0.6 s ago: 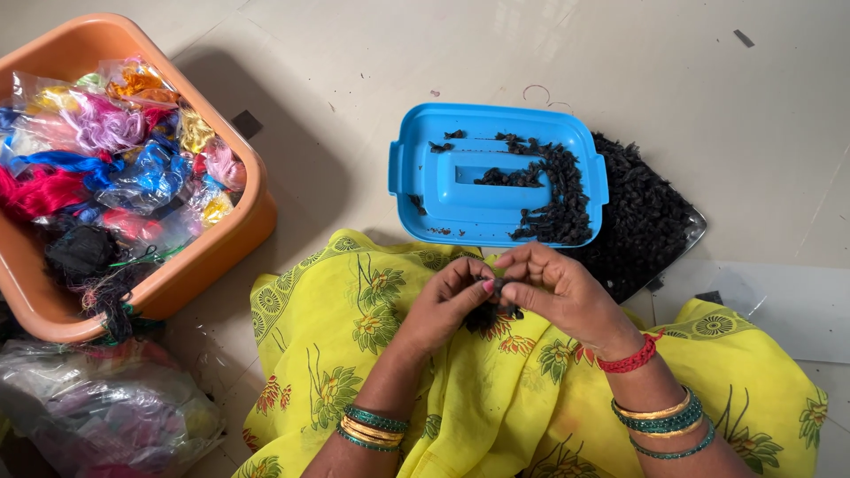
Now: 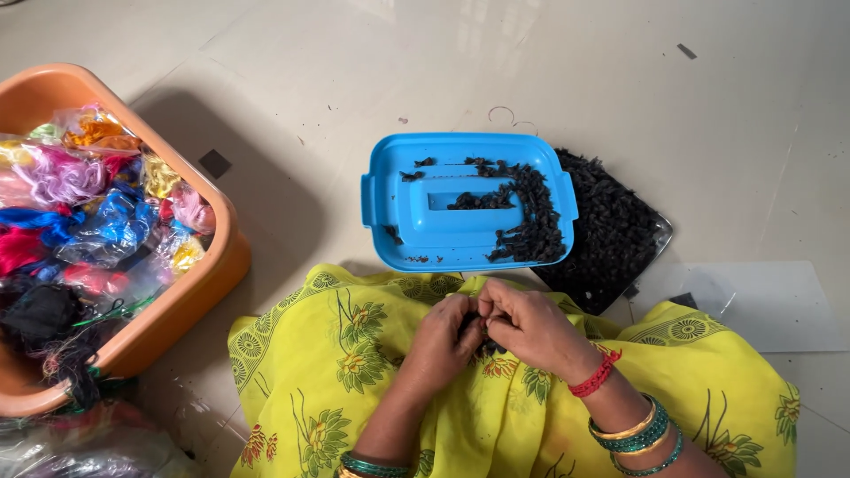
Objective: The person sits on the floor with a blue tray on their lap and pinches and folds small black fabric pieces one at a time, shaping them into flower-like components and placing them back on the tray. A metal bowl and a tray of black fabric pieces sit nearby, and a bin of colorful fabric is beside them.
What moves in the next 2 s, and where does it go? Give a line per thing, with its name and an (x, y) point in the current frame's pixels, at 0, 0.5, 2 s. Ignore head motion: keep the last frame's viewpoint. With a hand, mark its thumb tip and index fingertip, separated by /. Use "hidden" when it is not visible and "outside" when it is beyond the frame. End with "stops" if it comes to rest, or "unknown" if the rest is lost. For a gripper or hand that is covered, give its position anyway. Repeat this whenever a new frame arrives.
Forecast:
left hand: (479, 328)/(475, 314) (456, 295)/(455, 291) (484, 305)/(474, 302)
right hand: (489, 325)/(490, 316) (486, 332)/(485, 327) (485, 299)/(495, 303)

